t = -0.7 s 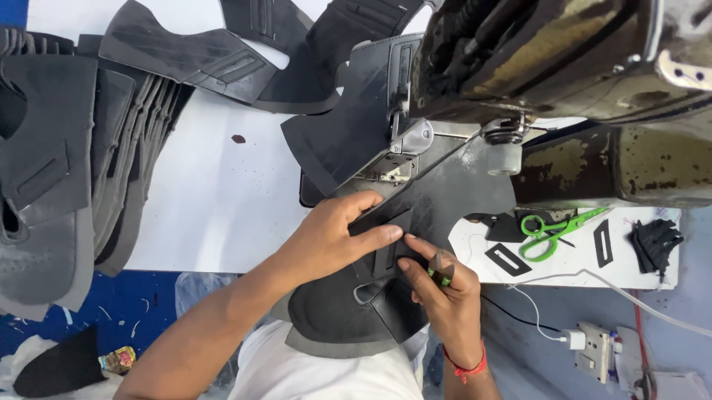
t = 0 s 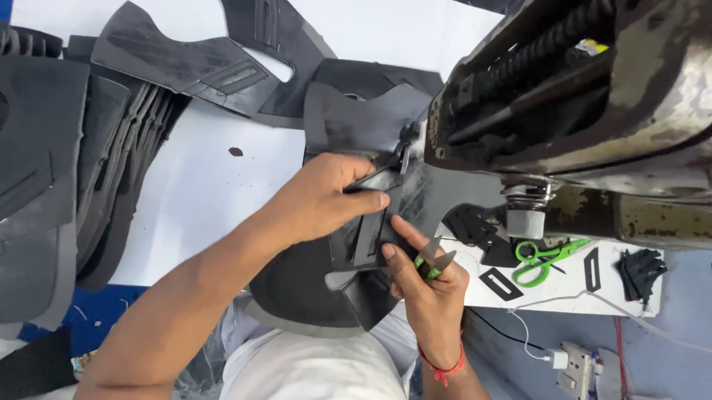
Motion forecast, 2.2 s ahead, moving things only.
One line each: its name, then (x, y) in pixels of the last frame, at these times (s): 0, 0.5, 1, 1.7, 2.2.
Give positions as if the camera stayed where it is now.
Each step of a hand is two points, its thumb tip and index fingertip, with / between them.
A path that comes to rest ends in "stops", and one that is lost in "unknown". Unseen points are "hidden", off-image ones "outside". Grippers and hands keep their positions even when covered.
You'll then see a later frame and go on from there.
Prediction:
black shoe upper with slotted patch: (365, 237) (363, 219) (360, 202) (362, 166) (382, 150)
green-handled thread snips: (433, 260) (438, 226) (439, 215) (475, 227) hidden
left hand: (383, 200)/(366, 203) (389, 185)/(376, 140) (394, 177)/(376, 123) (375, 145)/(373, 103) (363, 136)/(342, 113)
right hand: (388, 251)/(396, 223) (393, 217)/(399, 198) (398, 203)/(420, 195) (452, 204)/(469, 201) (347, 325)/(340, 318)

